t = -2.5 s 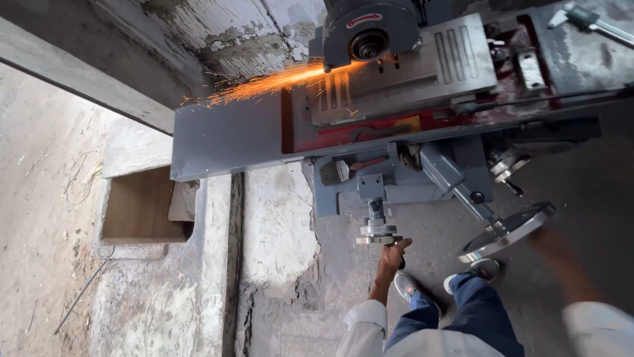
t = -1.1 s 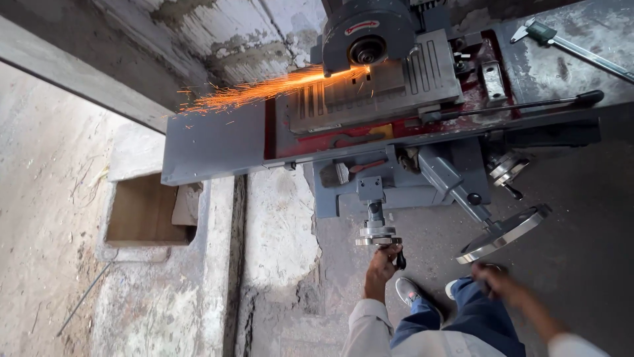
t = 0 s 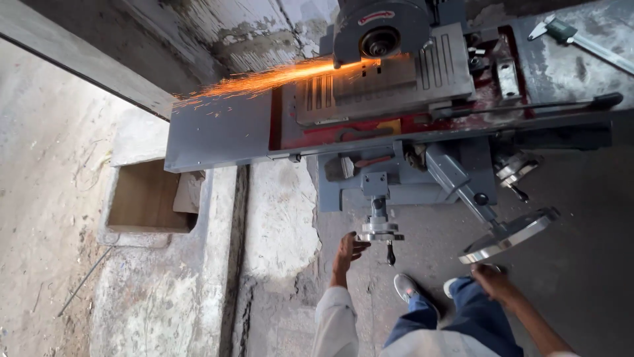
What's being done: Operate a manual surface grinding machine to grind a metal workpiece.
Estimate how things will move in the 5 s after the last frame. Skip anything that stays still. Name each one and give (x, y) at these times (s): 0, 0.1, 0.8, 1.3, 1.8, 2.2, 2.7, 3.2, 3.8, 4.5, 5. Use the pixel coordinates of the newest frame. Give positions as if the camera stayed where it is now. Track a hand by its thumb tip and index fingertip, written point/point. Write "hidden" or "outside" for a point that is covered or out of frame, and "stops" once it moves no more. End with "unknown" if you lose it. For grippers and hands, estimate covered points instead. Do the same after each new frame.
large chrome handwheel: (508, 236) (503, 234) (500, 238) (506, 242) (516, 248) (516, 244) (509, 247) (503, 240) (502, 236) (514, 238) (509, 238)
left hand: (351, 232)/(357, 232) (353, 224)/(360, 234) (354, 228)/(359, 226) (357, 234)/(357, 233) (364, 237)/(375, 240) (384, 243)/(366, 235) (387, 240)/(357, 234) (365, 238)/(362, 230) (385, 234)/(357, 224) (367, 231)/(377, 244) (392, 237)/(385, 240)
right hand: (475, 269)/(477, 270) (492, 274)/(488, 279) (558, 230)/(562, 249) (491, 258)/(499, 259) (497, 269)/(498, 270) (487, 281)/(491, 301) (543, 242)/(548, 245) (529, 239)/(533, 244) (553, 235)/(556, 252) (484, 274)/(480, 289) (489, 274)/(487, 291)

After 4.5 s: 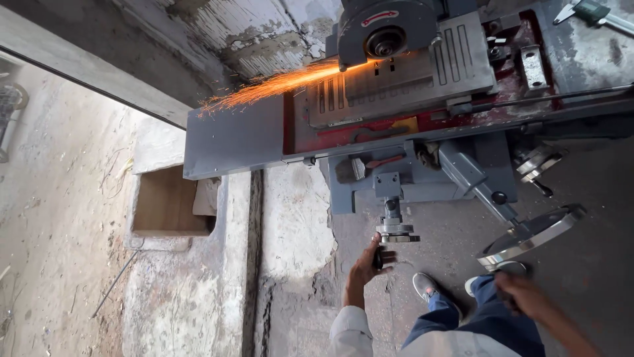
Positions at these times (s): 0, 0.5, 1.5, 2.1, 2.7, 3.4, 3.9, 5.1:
small chrome handwheel: (397, 238) (393, 241) (387, 238) (382, 235) (386, 236) (391, 239) (384, 236) (387, 241)
large chrome handwheel: (530, 236) (524, 236) (518, 236) (512, 232) (519, 234) (524, 239) (517, 234) (521, 239)
left hand: (375, 235)/(387, 246) (401, 240)/(395, 243) (383, 232)/(397, 240) (406, 230)/(395, 229) (403, 245)/(399, 243) (417, 246)/(403, 237) (407, 244)/(404, 237) (401, 248)/(375, 239)
right hand: (500, 274)/(496, 290) (505, 275)/(504, 292) (560, 232)/(566, 239) (575, 225)/(567, 244) (549, 254)/(541, 260) (481, 272)/(485, 288) (507, 251)/(513, 255) (484, 276)/(480, 288)

